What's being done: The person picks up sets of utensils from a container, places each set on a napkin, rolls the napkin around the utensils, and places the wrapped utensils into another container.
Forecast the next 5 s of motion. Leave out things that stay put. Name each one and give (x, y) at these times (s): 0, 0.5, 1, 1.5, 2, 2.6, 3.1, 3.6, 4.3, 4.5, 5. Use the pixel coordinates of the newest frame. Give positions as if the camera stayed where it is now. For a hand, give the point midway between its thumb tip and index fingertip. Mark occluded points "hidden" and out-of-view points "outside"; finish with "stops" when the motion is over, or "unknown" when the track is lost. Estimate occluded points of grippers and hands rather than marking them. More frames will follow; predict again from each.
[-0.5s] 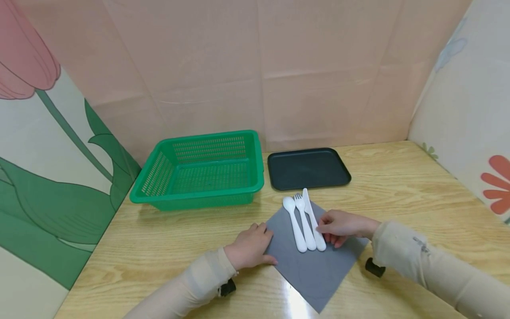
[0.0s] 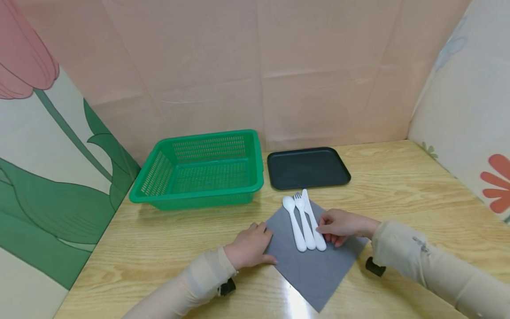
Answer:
white plastic knife: (313, 220) (313, 220) (307, 202) stops
gray cloth napkin: (312, 252) (312, 252) (312, 252) (312, 252) (312, 252) (311, 252) (309, 245) (309, 235) stops
left hand: (282, 251) (283, 251) (283, 249) (293, 257) (292, 267) (294, 267) (294, 266) (289, 252) (287, 243) stops
right hand: (328, 233) (328, 233) (330, 225) (345, 261) (349, 269) (347, 266) (348, 254) (347, 251) (345, 241) stops

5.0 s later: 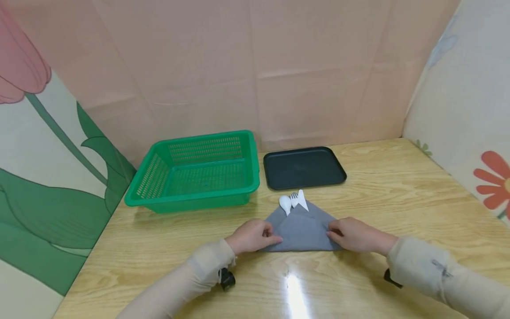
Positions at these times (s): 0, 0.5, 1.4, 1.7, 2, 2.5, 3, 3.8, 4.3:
left hand: (284, 243) (282, 244) (283, 241) (291, 238) (294, 239) (298, 240) (300, 238) (300, 236) (301, 230)
right hand: (339, 238) (340, 239) (339, 240) (336, 235) (331, 233) (328, 235) (327, 234) (324, 229) (323, 226)

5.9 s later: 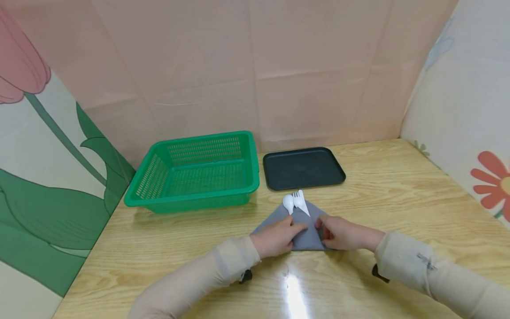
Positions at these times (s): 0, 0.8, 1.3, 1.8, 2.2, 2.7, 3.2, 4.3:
gray cloth napkin: (305, 233) (308, 224) (308, 224) (308, 224) (307, 224) (306, 223) (303, 223) (301, 231)
right hand: (329, 237) (335, 233) (339, 234) (341, 232) (343, 236) (331, 229) (324, 228) (319, 231)

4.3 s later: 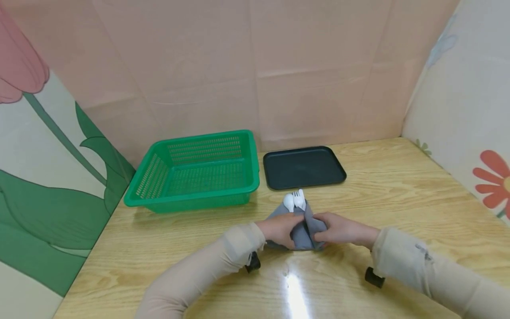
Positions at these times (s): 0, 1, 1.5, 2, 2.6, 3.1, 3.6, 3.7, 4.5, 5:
gray cloth napkin: (301, 231) (297, 228) (296, 228) (296, 230) (295, 230) (297, 229) (295, 232) (295, 233) (294, 222) (292, 221)
left hand: (311, 234) (296, 235) (297, 239) stops
right hand: (320, 231) (317, 240) (312, 241) (309, 238) (309, 236) (310, 227) (307, 235) (306, 238) (304, 246) (303, 243)

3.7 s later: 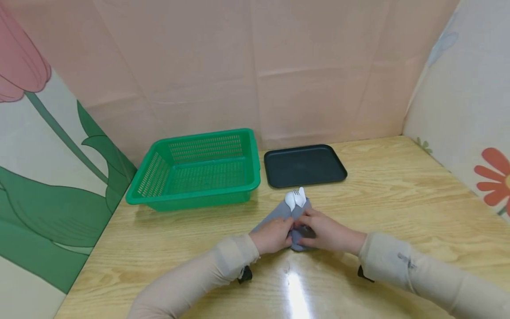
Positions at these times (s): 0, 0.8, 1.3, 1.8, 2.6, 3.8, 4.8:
gray cloth napkin: (295, 231) (294, 220) (293, 219) (288, 227) (285, 228) (291, 227) (292, 226)
left hand: (301, 236) (301, 239) (300, 238) (291, 228) (268, 228) (293, 219) (298, 218)

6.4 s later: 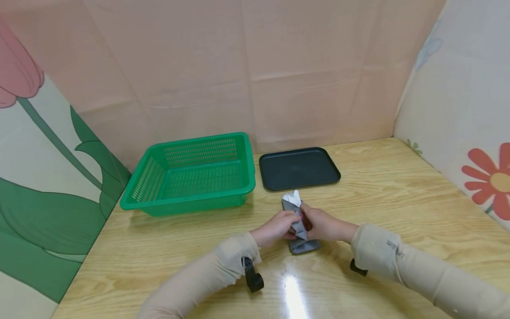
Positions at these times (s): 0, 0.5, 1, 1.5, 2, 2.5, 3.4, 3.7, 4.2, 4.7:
gray cloth napkin: (299, 228) (300, 228) (304, 226) (305, 224) (306, 228) (307, 228) (309, 231) (309, 231) (303, 224) (302, 228)
left hand: (311, 221) (312, 221) (308, 219) (311, 229) (314, 229) (314, 231) (320, 238) (321, 234) (319, 231) (315, 229)
right hand: (310, 228) (310, 228) (308, 233) (309, 218) (320, 227) (323, 231) (327, 234) (328, 234) (317, 235) (313, 232)

